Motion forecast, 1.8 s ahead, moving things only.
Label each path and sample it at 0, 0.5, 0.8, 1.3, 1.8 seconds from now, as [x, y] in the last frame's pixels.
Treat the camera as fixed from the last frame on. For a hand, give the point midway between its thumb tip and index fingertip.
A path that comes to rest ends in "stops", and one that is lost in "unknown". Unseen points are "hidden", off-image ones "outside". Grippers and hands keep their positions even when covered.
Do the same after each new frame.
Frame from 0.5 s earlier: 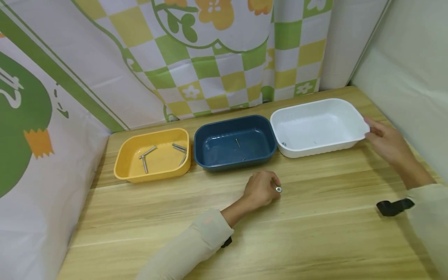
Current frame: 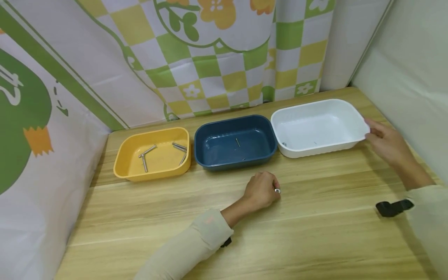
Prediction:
small silver metal nut: [277, 191] [278, 181] [287, 167] [298, 139] [301, 136]
left hand: [278, 192] [279, 184] [285, 170] [297, 142] [301, 139]

